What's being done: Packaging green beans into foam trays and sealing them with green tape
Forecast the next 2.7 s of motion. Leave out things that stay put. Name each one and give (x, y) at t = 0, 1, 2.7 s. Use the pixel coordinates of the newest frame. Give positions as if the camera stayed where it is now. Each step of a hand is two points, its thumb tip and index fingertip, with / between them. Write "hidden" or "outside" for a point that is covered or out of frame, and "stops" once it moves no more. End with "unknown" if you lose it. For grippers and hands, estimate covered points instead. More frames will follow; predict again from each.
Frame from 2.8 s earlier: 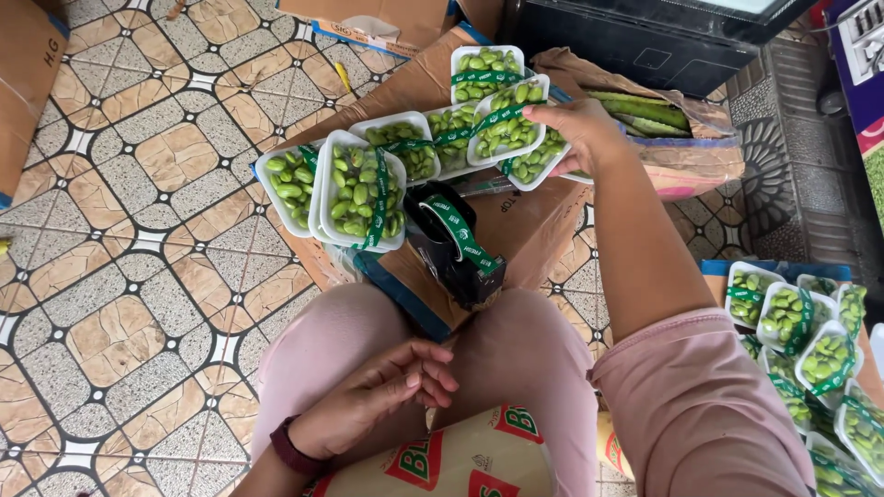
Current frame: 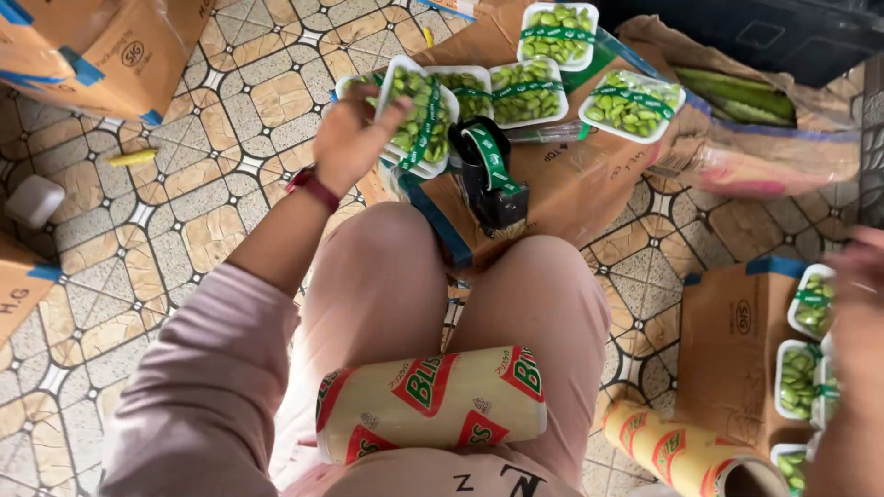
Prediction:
foam tray of green beans with green tape: (631, 105) (757, 118) hidden
stacked foam trays of green beans with green tape: (416, 117) (452, 113) (388, 2)
left hand: (408, 97)/(386, 103) (439, 131)/(405, 123) (355, 39)/(383, 13)
right hand: (845, 275)/(854, 234) (766, 151)/(763, 152) outside

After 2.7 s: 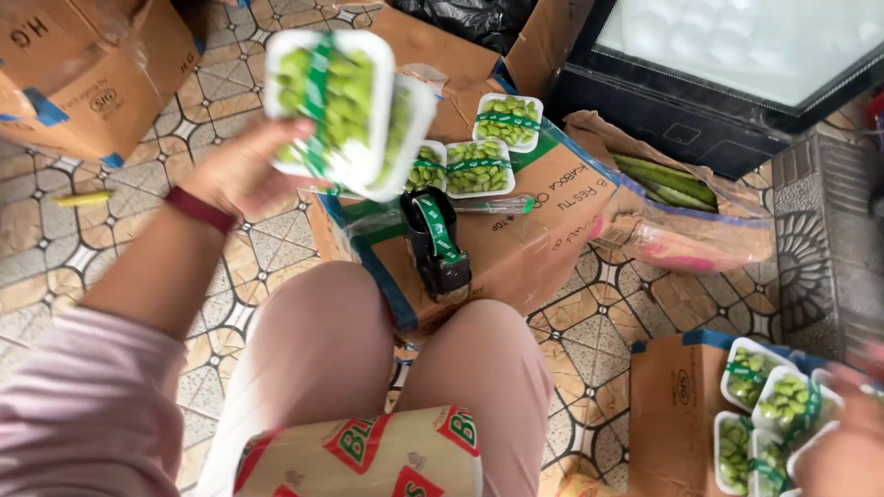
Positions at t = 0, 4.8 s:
foam tray of green beans with green tape: (424, 168) (400, 84)
left hand: (311, 133)/(343, 108) (402, 89)/(384, 87)
right hand: (809, 441)/(823, 372) (780, 404)/(815, 399)

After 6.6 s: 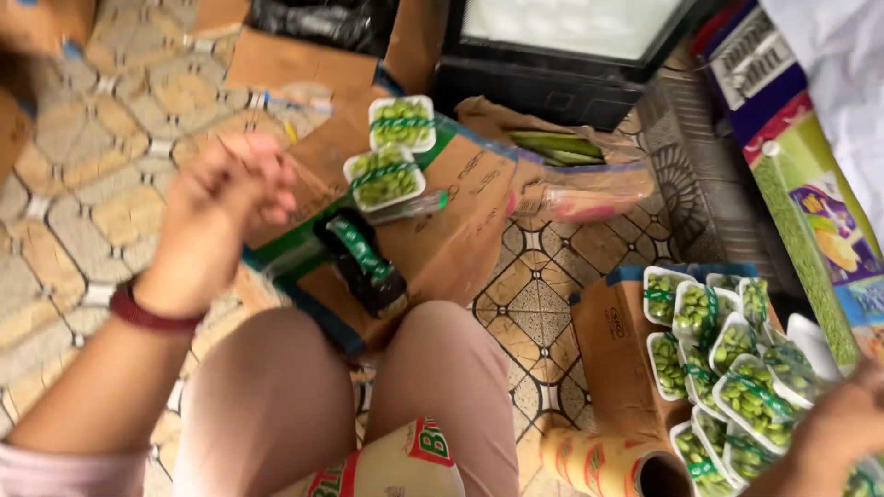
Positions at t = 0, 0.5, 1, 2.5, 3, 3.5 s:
foam tray of green beans with green tape: (384, 177) (384, 177) (391, 158) (802, 293) (788, 318) (813, 351)
left hand: (270, 175)/(277, 153) (330, 125)/(320, 129) (357, 111)/(354, 116) (293, 310)/(330, 262) unknown
right hand: (876, 355)/(862, 366) (423, 171)/(435, 149) (399, 153)/(421, 143) (799, 295)/(816, 289) (791, 308)/(809, 321) (837, 336)/(838, 346)

